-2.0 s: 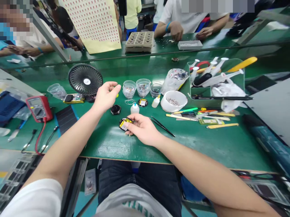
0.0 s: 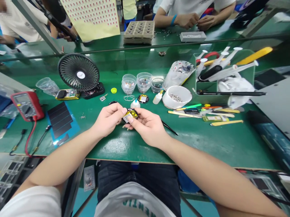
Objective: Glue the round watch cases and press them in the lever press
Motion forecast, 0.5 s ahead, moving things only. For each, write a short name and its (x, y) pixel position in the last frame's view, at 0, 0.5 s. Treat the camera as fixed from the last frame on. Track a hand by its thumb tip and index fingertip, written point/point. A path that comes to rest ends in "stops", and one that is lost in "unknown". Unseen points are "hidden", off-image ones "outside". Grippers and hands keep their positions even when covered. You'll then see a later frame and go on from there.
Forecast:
right hand: (126, 118)/(125, 111) (132, 112)/(126, 112)

